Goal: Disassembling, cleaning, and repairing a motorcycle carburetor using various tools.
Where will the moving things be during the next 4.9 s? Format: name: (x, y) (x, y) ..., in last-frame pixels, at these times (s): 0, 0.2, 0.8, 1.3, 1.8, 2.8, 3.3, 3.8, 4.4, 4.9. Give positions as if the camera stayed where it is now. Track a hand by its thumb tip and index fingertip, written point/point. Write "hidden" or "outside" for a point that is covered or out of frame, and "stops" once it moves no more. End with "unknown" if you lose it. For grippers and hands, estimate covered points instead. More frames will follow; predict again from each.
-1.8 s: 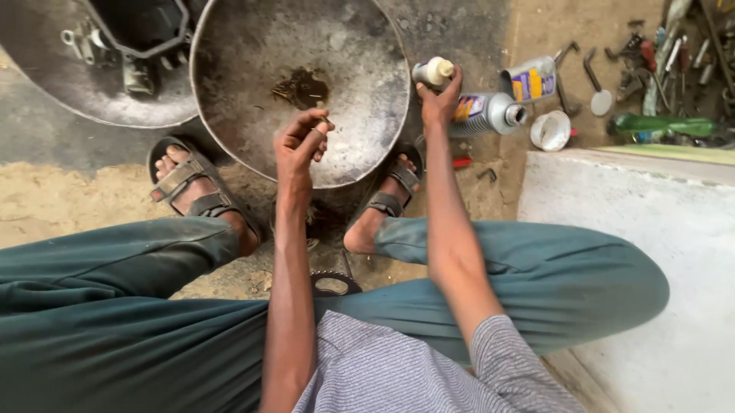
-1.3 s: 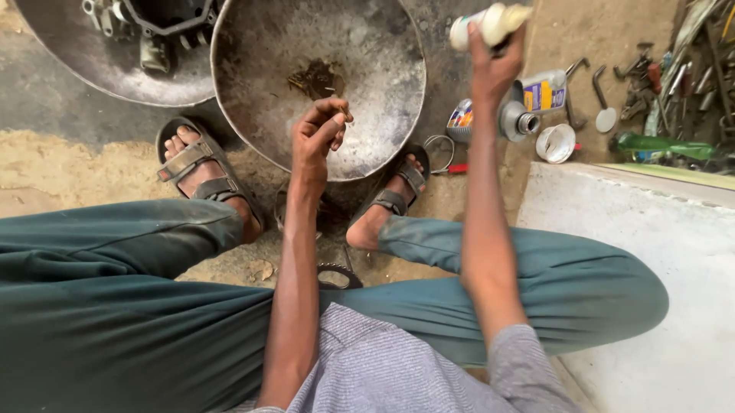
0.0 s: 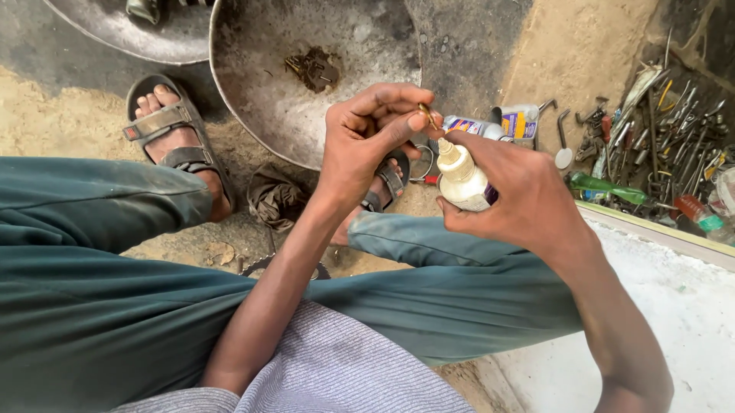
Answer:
small white squeeze bottle with purple label: (466, 181) (467, 178) (467, 172) (469, 165) (454, 146) (454, 147) (457, 148) (451, 149) stops
small brass carburetor jet: (430, 117) (432, 119) (430, 120) (421, 123) (408, 116) (404, 129) (404, 130) hidden hidden (373, 102)
left hand: (417, 118)/(425, 96) (420, 123)/(428, 99) (419, 122)/(426, 99) (407, 116)/(413, 116) (404, 121)/(412, 107) (409, 135)/(409, 118) (407, 134)/(407, 112) (404, 135)/(410, 111) (402, 127)/(403, 113) (369, 101)/(377, 107)
right hand: (445, 203)/(452, 134) (446, 200)/(452, 124) (450, 195)/(450, 125) (460, 193)/(459, 125) (449, 178)/(459, 125) (455, 173)/(455, 123) (458, 176)/(456, 126) (452, 173)/(450, 126) (456, 173)/(456, 126) (449, 170)/(449, 117)

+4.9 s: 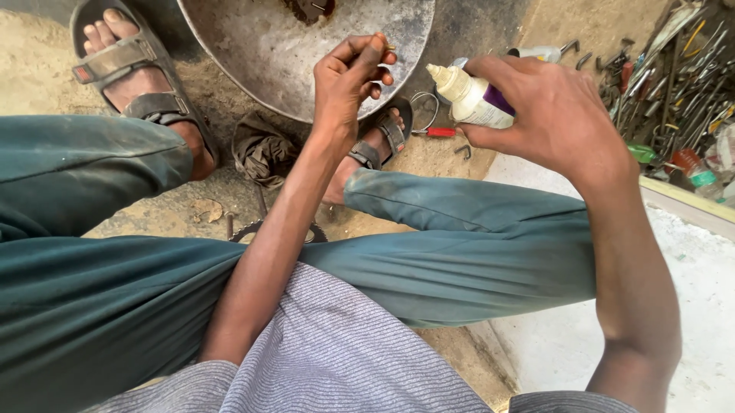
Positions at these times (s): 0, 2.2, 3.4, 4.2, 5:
small white squeeze bottle with purple label: (480, 100) (476, 158) (472, 155) (474, 150) (505, 104)
left hand: (380, 40)/(387, 49) outside outside outside outside
right hand: (470, 131)/(476, 65) (491, 184)/(472, 128) (485, 179)/(456, 117) (482, 175)/(458, 113) (494, 133)/(503, 64)

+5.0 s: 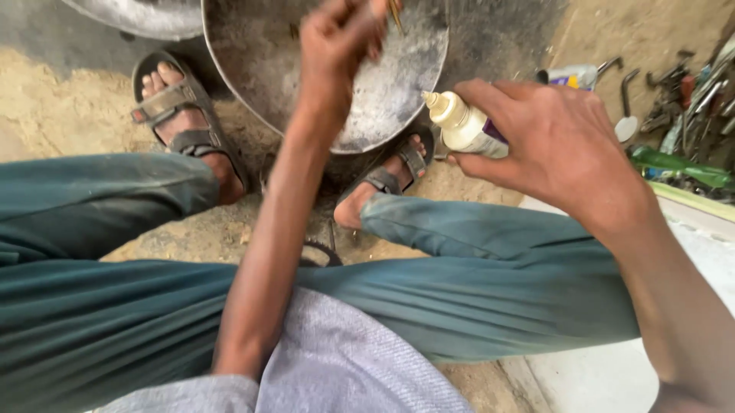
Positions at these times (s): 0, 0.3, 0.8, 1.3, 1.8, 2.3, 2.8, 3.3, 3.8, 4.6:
small white squeeze bottle with purple label: (473, 130) (465, 134) (466, 133) (472, 134) (475, 132) (474, 130) (484, 133) (487, 138) (484, 137) (477, 141)
slender brass carburetor jet tube: (396, 16) (406, 78) (408, 83) (411, 85) (413, 85) (413, 82) (425, 91) (429, 104) stops
left hand: (377, 19)/(380, 24) (396, 77)/(405, 54) (395, 79)/(406, 64) (395, 79)/(403, 66) (397, 79)/(403, 71) (407, 89)/(416, 68) (423, 102)/(429, 82) (428, 113)/(434, 96) (428, 113)/(437, 95) (427, 121)/(450, 96)
right hand: (464, 160)/(467, 90) (456, 166)/(458, 99) (454, 159)/(458, 95) (461, 163)/(469, 107) (466, 162)/(470, 102) (464, 164)/(472, 101) (475, 166)/(485, 103) (483, 167)/(485, 109) (478, 168)/(484, 107) (467, 170)/(481, 119)

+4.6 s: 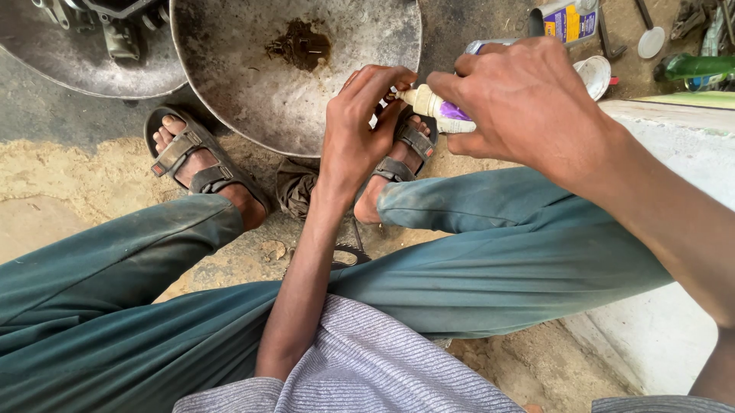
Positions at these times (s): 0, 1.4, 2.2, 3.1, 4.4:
left hand: (399, 104)/(412, 73) (381, 83)/(395, 81) (383, 88)/(400, 79) (204, 22)/(216, 10) (255, 50)/(266, 37)
right hand: (452, 144)/(452, 88) (454, 142)/(453, 86) (450, 143)/(438, 78) (453, 135)/(440, 73) (454, 142)/(436, 87)

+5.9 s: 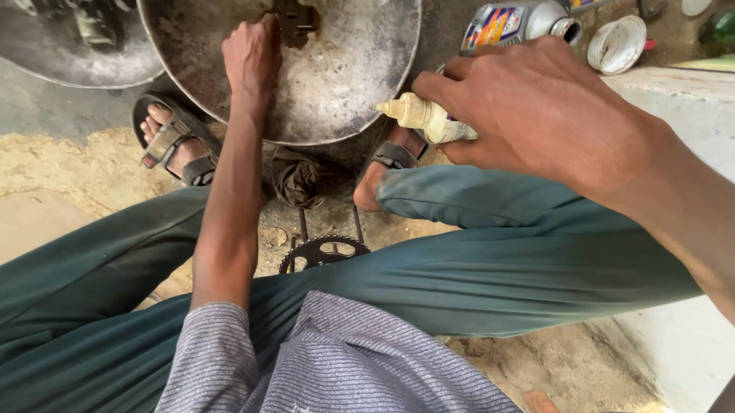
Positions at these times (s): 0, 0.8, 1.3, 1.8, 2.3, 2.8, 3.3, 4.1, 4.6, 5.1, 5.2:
small white squeeze bottle with purple label: (441, 120) (449, 128) (457, 124) (454, 135) (448, 113) (462, 102) (460, 102) (460, 110) (448, 142) (425, 166) (426, 162)
bunch of small metal pins and screws: (297, 22) (297, 22) (297, 22) (297, 22) (297, 22) (297, 22) (308, 23) (262, 52) (290, 103) (337, 140) (337, 137)
left hand: (270, 26)/(265, 35) outside/(275, 31) (294, 29)/(284, 17) (280, 7)/(284, 20) (286, 2)/(286, 6) (288, 27)/(285, 12) (298, 32)/(299, 15) (238, 34)/(260, 55) (270, 87)/(283, 79) (322, 114)/(353, 90) (319, 110)/(355, 89)
right hand: (459, 150)/(439, 80) (469, 159)/(441, 85) (469, 158)/(433, 88) (468, 167)/(428, 95) (460, 148)/(427, 80) (463, 130)/(441, 65) (467, 133)/(439, 60) (469, 138)/(437, 71) (456, 167)/(422, 108) (417, 192)/(422, 143) (416, 191)/(430, 144)

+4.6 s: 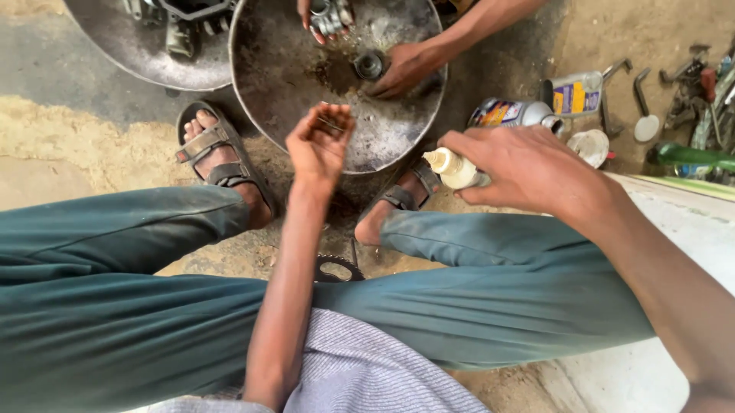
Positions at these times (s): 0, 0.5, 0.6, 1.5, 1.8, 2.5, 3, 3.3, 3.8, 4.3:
small white squeeze bottle with purple label: (463, 170) (439, 189) (440, 187) (438, 192) (435, 188) (438, 180) (438, 181) (438, 181) (437, 180) (443, 173)
bunch of small metal pins and screws: (330, 125) (365, 157) (364, 155) (369, 154) (371, 153) (374, 155) (380, 154) (379, 149) stops
left hand: (313, 112)/(325, 108) (361, 135)/(389, 123) (359, 132)/(391, 123) (369, 134)/(384, 148) (377, 125)/(396, 117) (387, 133)/(410, 109) (384, 119)/(413, 132) (386, 127)/(415, 117) (388, 126)/(414, 115) (381, 133)/(418, 115)
right hand: (465, 191)/(448, 141) (429, 208)/(439, 171) (428, 208)/(445, 174) (426, 215)/(438, 174) (424, 211)/(440, 177) (427, 199)/(450, 170) (431, 202)/(451, 171) (431, 201)/(452, 170) (432, 198)/(453, 168) (438, 190)/(458, 161)

